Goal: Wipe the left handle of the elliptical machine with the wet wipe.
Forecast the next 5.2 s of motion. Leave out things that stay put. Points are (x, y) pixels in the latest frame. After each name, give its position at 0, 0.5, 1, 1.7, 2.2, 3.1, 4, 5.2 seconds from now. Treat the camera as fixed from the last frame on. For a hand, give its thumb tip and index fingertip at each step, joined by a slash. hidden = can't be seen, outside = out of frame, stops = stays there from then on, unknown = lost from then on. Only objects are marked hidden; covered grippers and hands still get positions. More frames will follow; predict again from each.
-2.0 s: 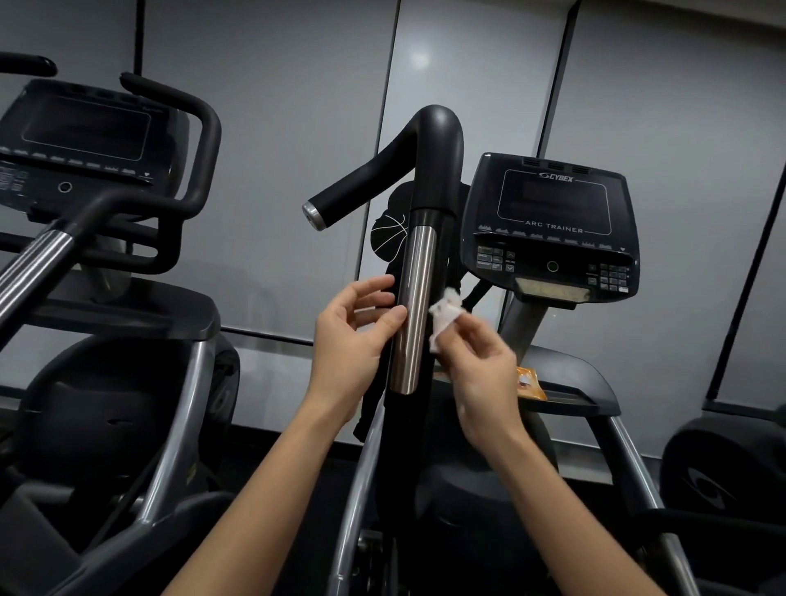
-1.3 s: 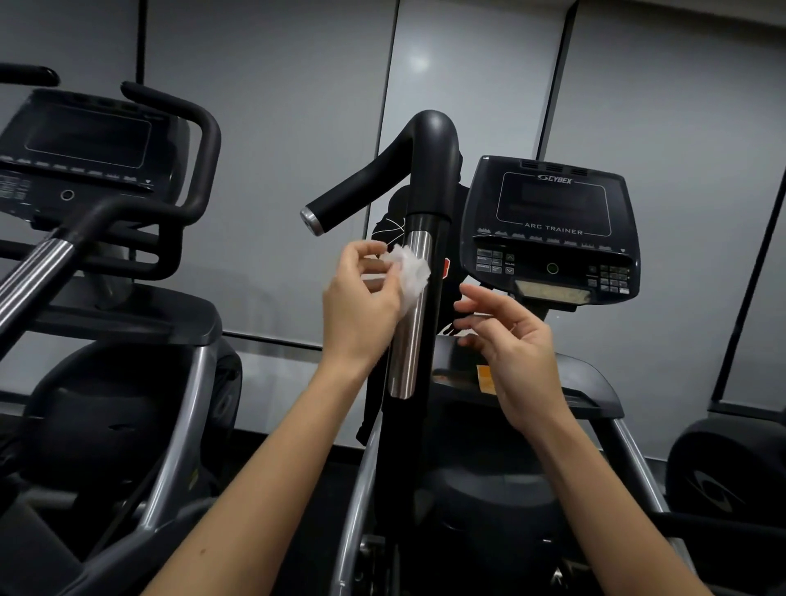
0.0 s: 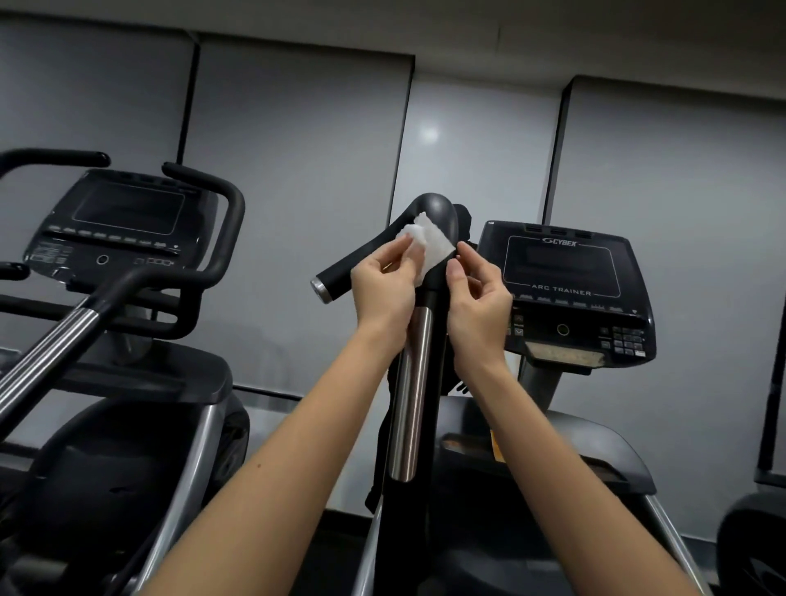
white wet wipe: (430, 243) (437, 237) (407, 221) (455, 228) (406, 219) (433, 207) (408, 250) (465, 221)
left hand: (418, 239)/(412, 236) (414, 240)/(431, 224) (416, 219)/(422, 218) (441, 225)/(448, 217) (411, 226)/(411, 218) (418, 193)/(422, 189) (403, 253)/(408, 247) (428, 262)/(420, 237)
right hand: (452, 260)/(456, 241) (453, 263)/(456, 246) (451, 264)/(456, 244) (451, 264)/(452, 245) (452, 266)/(457, 244) (451, 265)/(458, 242) (453, 264)/(453, 247) (458, 226)/(452, 220)

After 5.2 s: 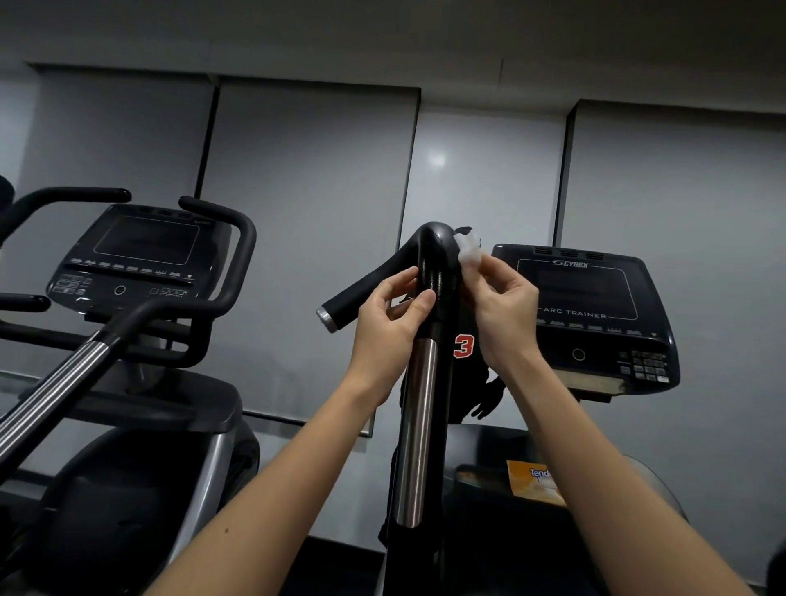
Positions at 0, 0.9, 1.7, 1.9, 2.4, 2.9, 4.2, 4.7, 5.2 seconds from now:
white wet wipe: (468, 249) (461, 232) (454, 231) (464, 238) (454, 308) (454, 222) (466, 245) (456, 239) (448, 215)
left hand: (431, 292)/(423, 266) (431, 293)/(423, 268) (432, 293)/(421, 266) (432, 292)/(422, 265) (432, 291)/(425, 266) (430, 292)/(423, 269) (433, 291)/(426, 250) (432, 287)/(425, 249) (450, 213)/(442, 206)
right hand: (462, 255)/(455, 249) (453, 221)/(451, 231) (462, 233)/(452, 227) (459, 233)/(461, 235) (467, 318)/(446, 308) (461, 222)/(454, 219) (452, 252)/(451, 254) (465, 238)/(455, 232) (466, 218)/(484, 197)

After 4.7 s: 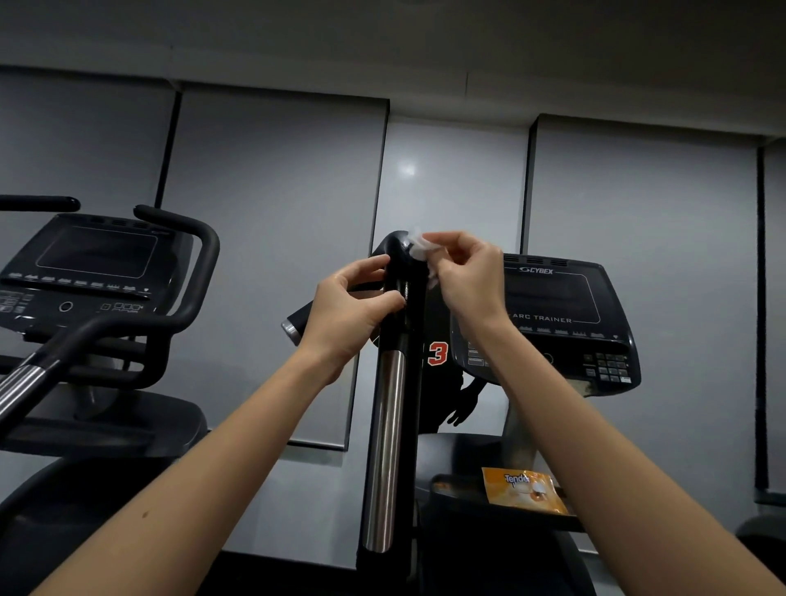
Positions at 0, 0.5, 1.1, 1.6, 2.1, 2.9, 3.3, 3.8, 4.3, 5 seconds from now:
white wet wipe: (422, 248) (414, 224) (396, 232) (389, 232) (378, 238) (375, 244) (376, 237) (412, 235) (387, 229) (352, 271)
left hand: (399, 297)/(391, 258) (415, 222)/(407, 215) (383, 239)/(402, 231) (395, 235)/(392, 232) (382, 258)/(389, 239) (381, 239)/(381, 244) (397, 239)/(396, 238) (396, 227)/(415, 223) (376, 225)/(387, 226) (338, 271)/(347, 272)
right hand: (431, 247)/(421, 241) (433, 227)/(450, 205) (430, 242)/(415, 263) (414, 236)/(400, 248) (413, 237)/(403, 251) (415, 241)/(406, 247) (413, 238)/(406, 246) (416, 235)/(408, 242) (413, 235)/(405, 241) (416, 239)/(412, 247)

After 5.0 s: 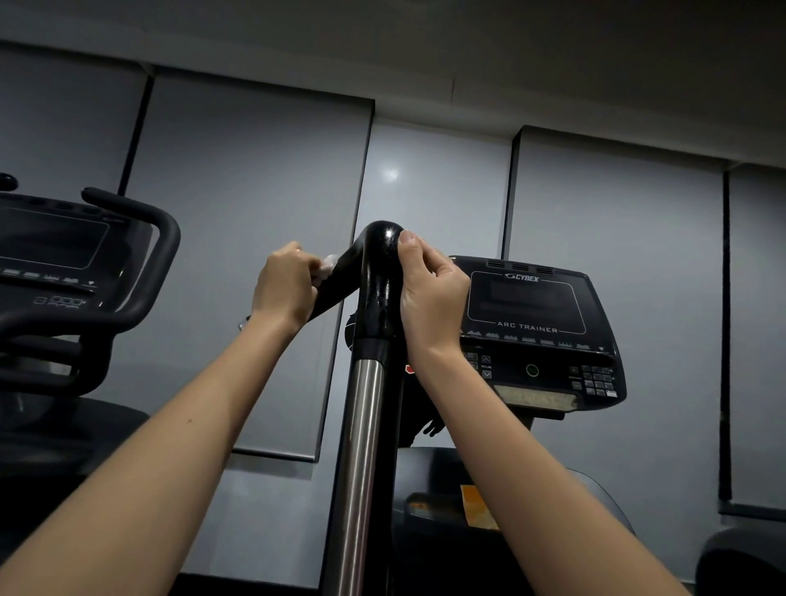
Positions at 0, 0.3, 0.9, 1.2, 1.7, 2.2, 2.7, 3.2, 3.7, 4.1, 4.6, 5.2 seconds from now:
white wet wipe: (325, 267) (341, 231) (320, 273) (340, 253) (353, 257) (360, 232) (329, 270) (349, 242) (298, 259) (344, 250) (352, 235) (316, 268)
left hand: (309, 266)/(319, 267) (353, 233)/(353, 227) (315, 268)/(304, 274) (345, 243)/(344, 264) (356, 268)/(364, 259) (358, 235)/(358, 244) (326, 270)/(319, 281) (344, 256)/(340, 265) (298, 241)/(289, 253) (333, 258)/(336, 263) (351, 249)/(361, 240) (301, 270)/(313, 274)

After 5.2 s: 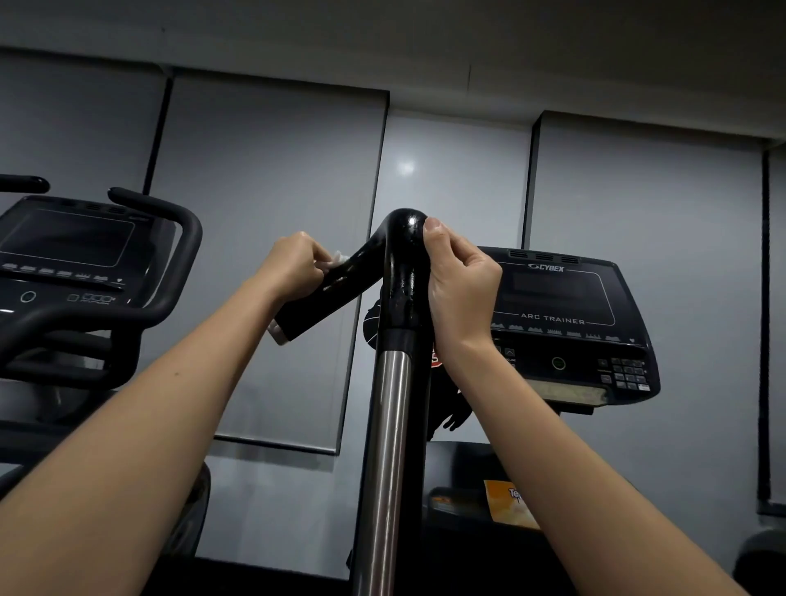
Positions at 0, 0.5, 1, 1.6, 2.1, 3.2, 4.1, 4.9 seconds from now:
white wet wipe: (336, 259) (357, 257) (322, 293) (341, 303) (360, 258) (325, 271) (307, 317) (276, 322)
left hand: (321, 262)/(333, 266) (341, 279)/(353, 278) (302, 299)/(311, 299) (298, 321)/(321, 324) (355, 282)/(355, 288) (323, 280)/(322, 292) (267, 338)/(302, 328) (264, 341)/(287, 324)
right hand: (422, 215)/(407, 236) (423, 215)/(413, 232) (422, 213)/(411, 232) (423, 213)/(413, 230) (423, 217)/(410, 234) (424, 212)/(411, 233) (427, 219)/(409, 240) (424, 216)/(412, 252)

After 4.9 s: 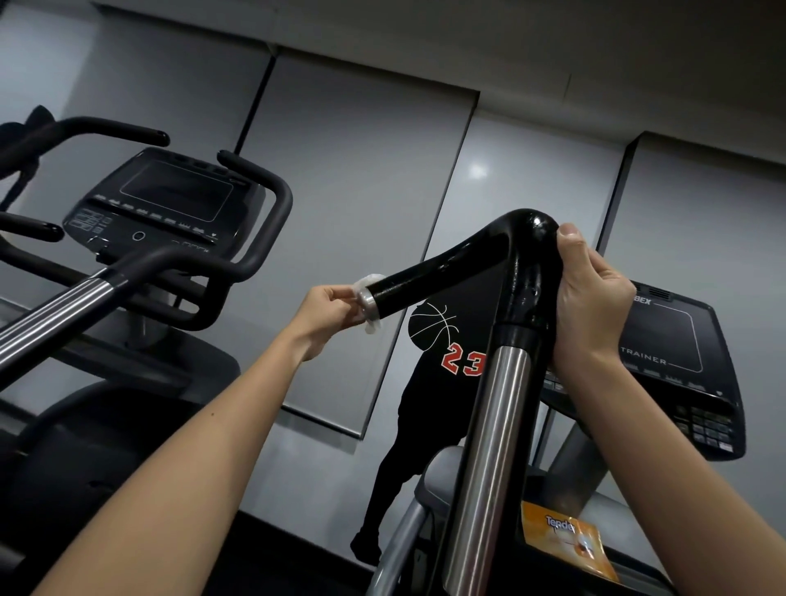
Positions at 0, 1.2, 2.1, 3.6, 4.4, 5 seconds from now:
white wet wipe: (366, 299) (356, 298) (465, 260) (534, 211) (563, 220) (521, 202)
left hand: (351, 314)/(376, 303) (341, 317)/(364, 301) (444, 267)/(457, 264) (524, 210)/(541, 197) (525, 219)/(528, 217) (542, 228)/(531, 210)
right hand: (560, 219)/(547, 253) (561, 220)/(550, 245) (561, 221)/(553, 262) (571, 221)/(555, 215) (556, 229)/(544, 222) (525, 197)/(522, 195)

